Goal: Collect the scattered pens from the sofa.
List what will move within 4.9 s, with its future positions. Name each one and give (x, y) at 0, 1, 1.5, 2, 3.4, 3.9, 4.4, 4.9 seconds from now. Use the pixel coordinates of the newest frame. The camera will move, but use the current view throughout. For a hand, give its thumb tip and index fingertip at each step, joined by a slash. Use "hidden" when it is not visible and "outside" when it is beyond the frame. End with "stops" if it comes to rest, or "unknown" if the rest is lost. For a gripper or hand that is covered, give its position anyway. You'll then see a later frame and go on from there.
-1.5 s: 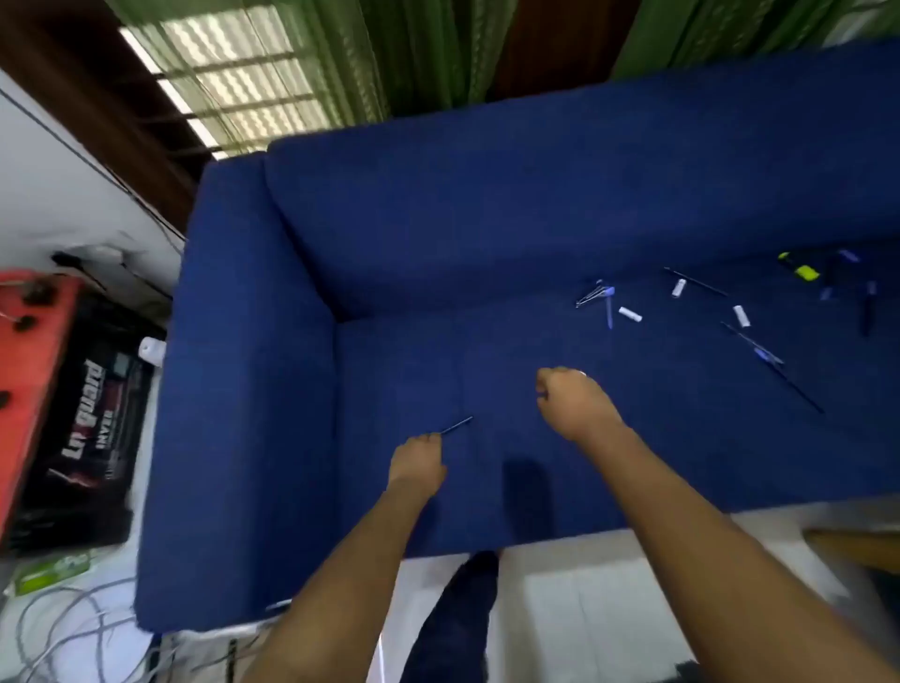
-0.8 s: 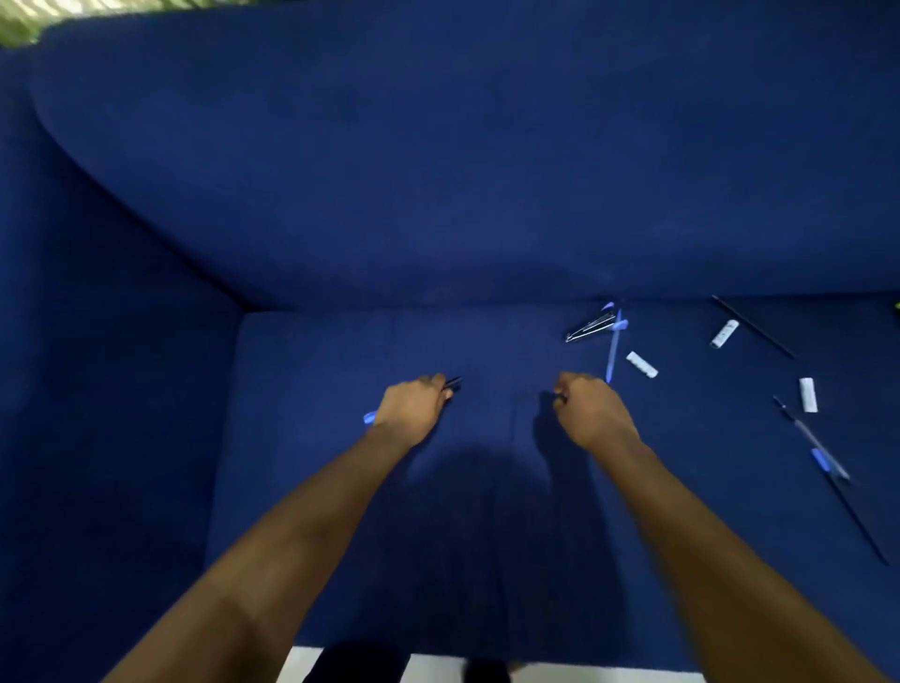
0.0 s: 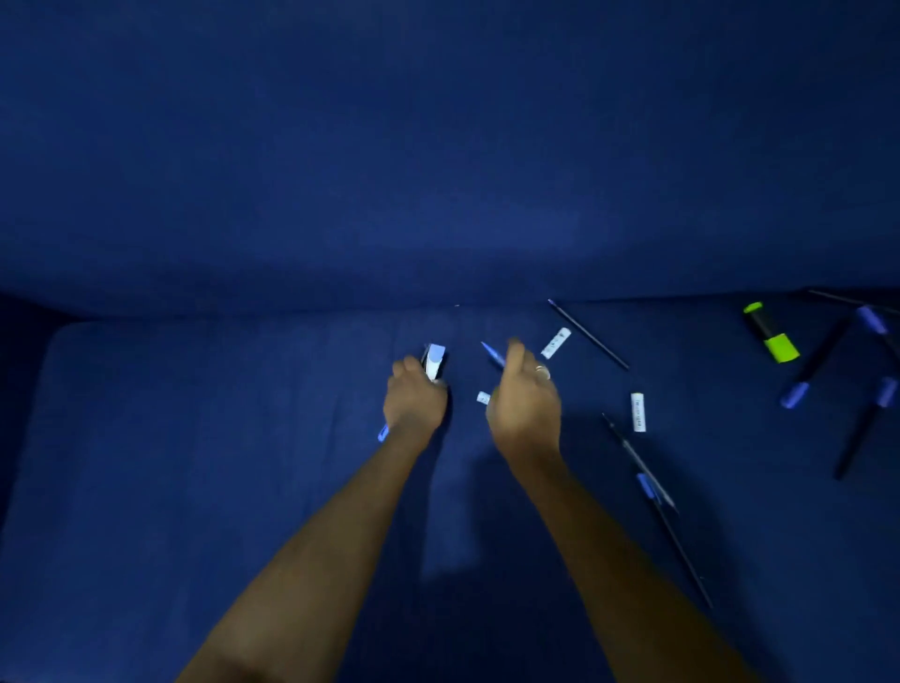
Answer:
black pen with blue cap: (404, 394) hidden hidden (432, 366) (639, 406) (816, 433) (845, 445) (804, 419)
small blue and silver stapler: (435, 362) (451, 364) (455, 367) (443, 364) (669, 383) (870, 408) outside (855, 410)
light blue pen: (501, 360) (526, 334) (550, 327) (700, 413) (884, 429) outside outside outside
thin black pencil: (588, 334) (588, 334) (573, 329) (698, 428) hidden hidden hidden hidden
black pen with blue cap: (672, 537) (672, 537) (672, 537) (672, 537) (886, 452) outside outside outside
black pen with blue cap: (865, 427) (865, 427) (865, 427) (865, 427) (865, 427) (865, 427) (883, 412) (840, 391)
left hand: (435, 379)/(418, 373) (455, 384)/(433, 376) (456, 384)/(434, 374) (445, 380)/(434, 371) (684, 405)/(648, 389) (890, 424)/(834, 412) (884, 444)/(865, 413) (837, 408)/(825, 395)
right hand: (503, 383)/(511, 344) (541, 351)/(547, 327) (568, 333)/(567, 315) (667, 442)/(690, 433) (870, 464)/(886, 480) outside outside outside

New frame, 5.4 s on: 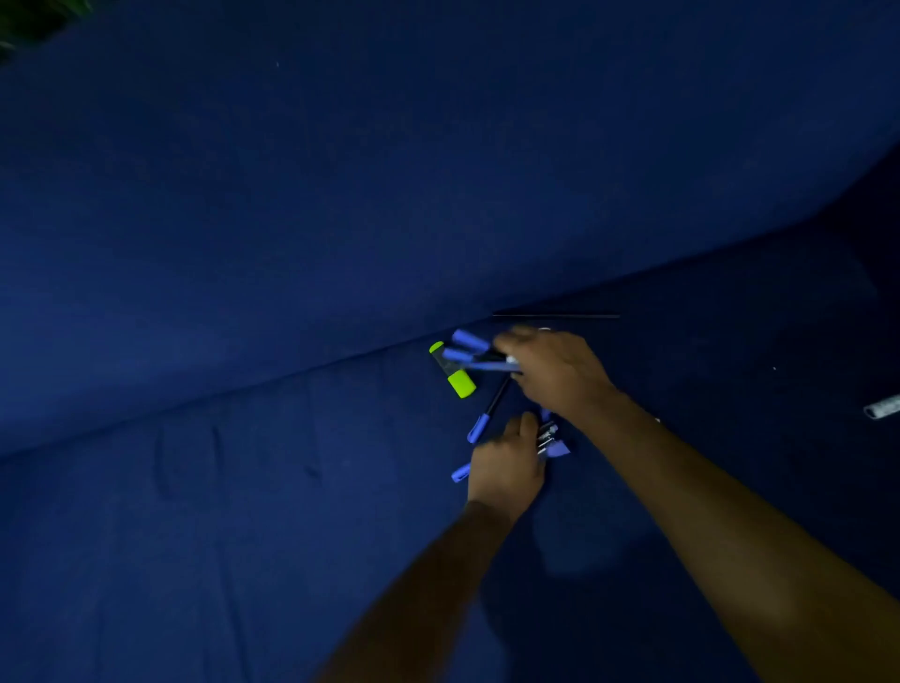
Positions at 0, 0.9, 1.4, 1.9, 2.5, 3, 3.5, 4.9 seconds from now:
black pen with blue cap: (499, 451) (501, 453) (500, 453) (422, 358) (437, 356) (443, 363) hidden hidden
small blue and silver stapler: (550, 442) (553, 453) (554, 449) (447, 393) (489, 376) (493, 375) (532, 381) (674, 417)
light blue pen: (492, 366) (532, 332) hidden hidden hidden hidden hidden hidden
black pen with blue cap: (513, 363) (559, 325) (552, 319) (554, 323) (547, 321) (560, 353) (725, 424) outside
yellow highlighter: (453, 369) (453, 369) (453, 369) (460, 387) (474, 380) (479, 380) (539, 409) hidden
black pen with blue cap: (491, 406) (557, 323) (553, 321) (555, 325) (552, 324) (562, 354) (724, 415) outside
black pen with blue cap: (512, 358) (558, 328) (553, 308) (553, 309) (550, 304) (564, 343) (727, 413) outside
black pen with blue cap: (539, 427) (544, 428) (543, 426) (467, 386) hidden hidden hidden (655, 410)
thin black pencil: (555, 315) (555, 315) (560, 299) (559, 304) (555, 301) (570, 344) (697, 412) hidden
left hand: (534, 481)/(532, 442) (516, 443)/(518, 431) (529, 454)/(532, 439) (429, 380)/(461, 376) (456, 363)/(483, 343) (458, 362)/(478, 342) (559, 411)/(537, 400) (679, 446)/(674, 446)
right hand: (519, 365)/(503, 349) (562, 333)/(542, 294) (543, 326)/(547, 319) (549, 330)/(551, 323) (544, 333)/(547, 322) (553, 355)/(559, 349) (685, 389)/(702, 408) outside

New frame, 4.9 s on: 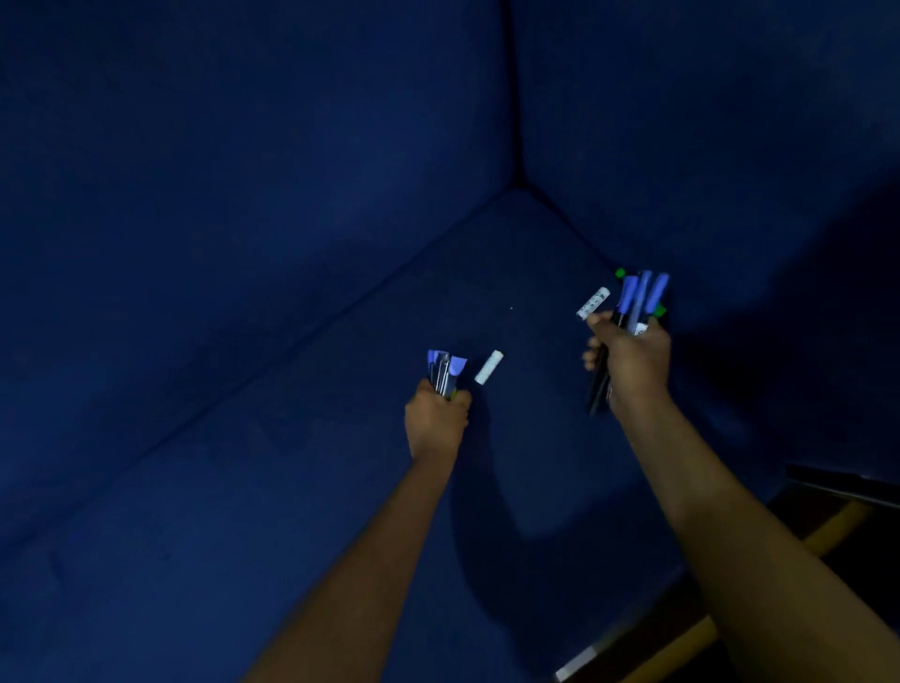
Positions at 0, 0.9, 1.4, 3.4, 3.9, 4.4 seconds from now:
black pen with blue cap: hidden (439, 355) (436, 382) (451, 384) (449, 386) (452, 391)
small blue and silver stapler: (447, 375) (482, 313) (432, 307) (428, 318) stops
black pen with blue cap: (619, 338) (650, 293) (530, 352) hidden hidden hidden
yellow highlighter: hidden (478, 333) (449, 347) stops
black pen with blue cap: (629, 335) (652, 290) (532, 349) hidden hidden hidden
black pen with blue cap: (636, 335) (655, 289) (535, 346) hidden hidden hidden
black pen with blue cap: (432, 375) (467, 311) hidden hidden hidden hidden
small white battery: (488, 368) (470, 354) (460, 345) (451, 358) (452, 359) (454, 351)
left hand: (460, 397)/(453, 399) (478, 340)/(463, 340) (474, 340)/(472, 335) (465, 335)/(469, 340) stops
right hand: (595, 319)/(603, 319) (638, 298)/(643, 293) (511, 345)/(516, 327) unknown

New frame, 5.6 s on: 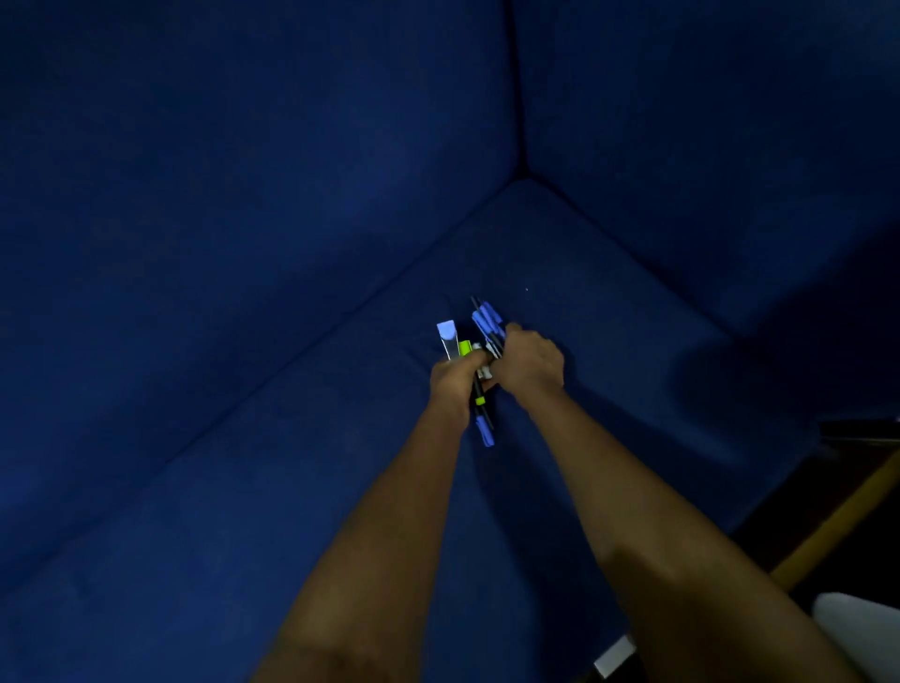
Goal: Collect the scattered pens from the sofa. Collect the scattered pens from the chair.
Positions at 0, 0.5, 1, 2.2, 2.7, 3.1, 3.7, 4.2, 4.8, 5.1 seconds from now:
black pen with blue cap: (478, 414) (380, 445) (101, 513) outside hidden outside hidden hidden hidden hidden
small blue and silver stapler: (449, 341) (365, 372) (16, 326) outside hidden outside outside outside stops
yellow highlighter: (472, 372) (390, 402) (76, 408) outside hidden outside outside outside hidden hidden
green highlighter: hidden (493, 459) (123, 520) hidden hidden hidden hidden hidden outside outside
left hand: (487, 360)/(490, 357) (415, 400)/(411, 391) (147, 392)/(138, 385) unknown
right hand: (502, 364)/(505, 348) (437, 430)/(426, 400) (104, 319)/(142, 269) unknown

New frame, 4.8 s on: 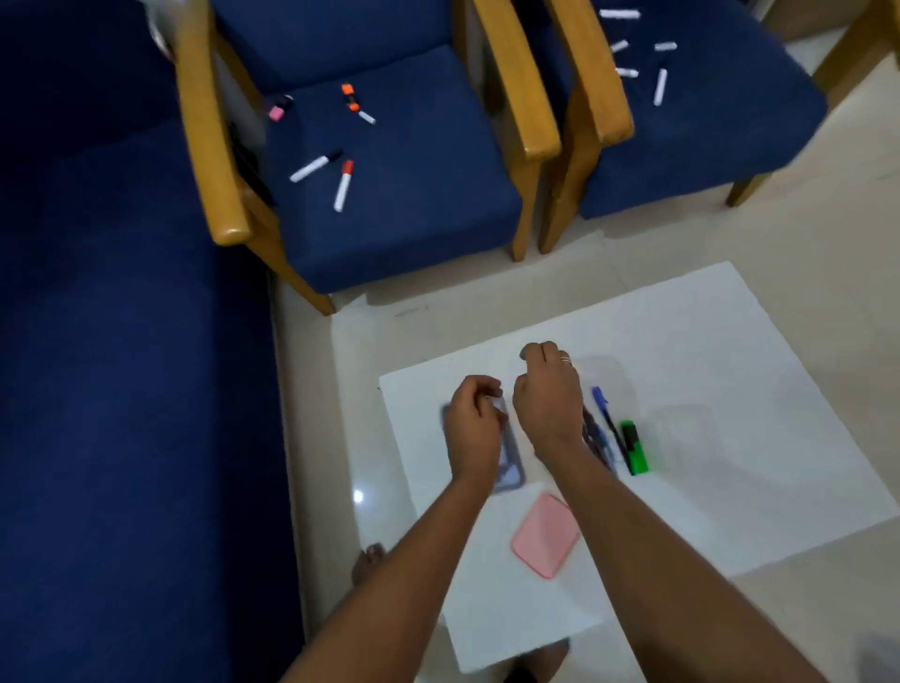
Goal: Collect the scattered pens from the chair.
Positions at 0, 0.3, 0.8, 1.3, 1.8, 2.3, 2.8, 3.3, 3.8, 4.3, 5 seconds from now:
pink highlighter: (280, 107) (280, 107) (280, 107) (280, 107) (280, 107) (280, 107) (284, 110) (322, 128) (331, 33) outside hidden
orange highlighter: (350, 97) (350, 97) (350, 97) (350, 97) (350, 97) (350, 97) (350, 97) (350, 101) outside outside outside
white marker with black cap: (315, 166) (315, 166) (315, 166) (315, 166) (315, 166) (308, 159) (281, 109) (317, 115) (325, 29) outside outside
white marker with red cap: (343, 186) (343, 186) (343, 186) (343, 186) (348, 194) (320, 168) (279, 114) (312, 124) (331, 44) outside outside
left hand: (479, 404)/(502, 391) (286, 323)/(309, 315) (191, 178)/(219, 211) (323, 193)/(316, 202) (363, 193)/(352, 173) (330, 158)/(331, 156) (299, 101)/(283, 99) (322, 116)/(309, 118) (332, 20)/(331, 22) outside outside
right hand: (530, 375)/(525, 355) (359, 267)/(361, 246) (251, 179)/(267, 174) (349, 108)/(355, 109) (393, 89)/(392, 92) (362, 106)/(376, 96) (376, 92)/(383, 89) (356, 114)/(353, 102) (339, 11)/(338, 10) outside outside

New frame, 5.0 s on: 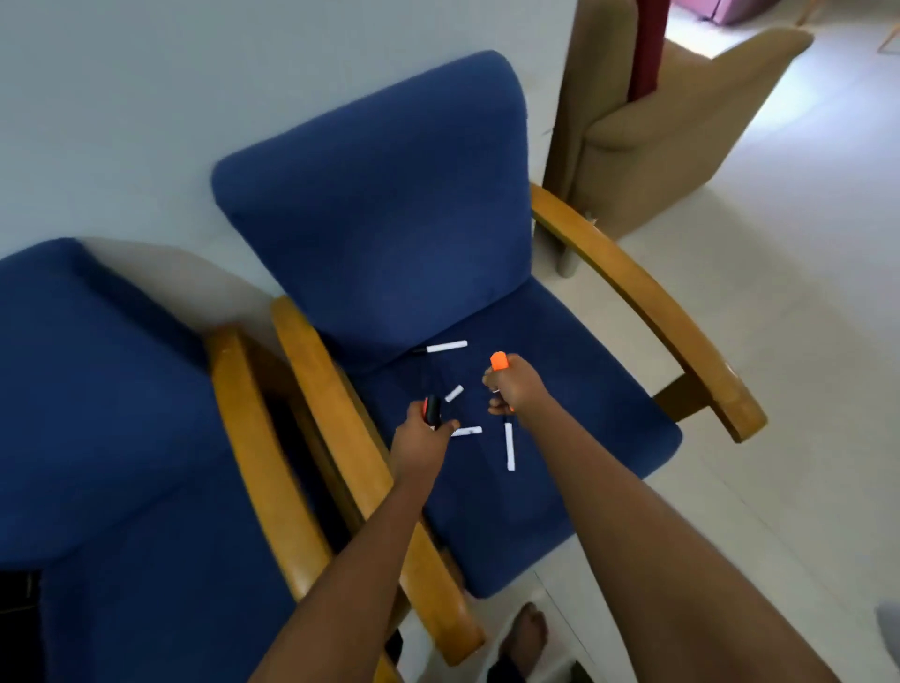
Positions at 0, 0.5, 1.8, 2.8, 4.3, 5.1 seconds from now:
orange highlighter: (499, 365) (540, 379) (470, 368) (411, 275) outside hidden
white marker with black cap: (433, 417) (458, 438) (438, 400) (423, 343) outside hidden
white marker with red cap: (425, 417) (461, 430) (437, 385) (415, 332) outside hidden
white marker with blue cap: (461, 432) (446, 435) (443, 401) (427, 359) outside outside
white marker with black cap: (509, 441) (509, 441) hidden (437, 298) outside hidden
white marker with black cap: (440, 346) (440, 346) (440, 346) (417, 281) outside hidden
left hand: (457, 420)/(436, 417) (474, 431)/(460, 414) (452, 392)/(444, 392) (433, 336)/(436, 333) outside unknown
right hand: (488, 379)/(490, 376) (524, 393)/(541, 391) (479, 369)/(475, 356) (412, 296)/(424, 289) outside unknown

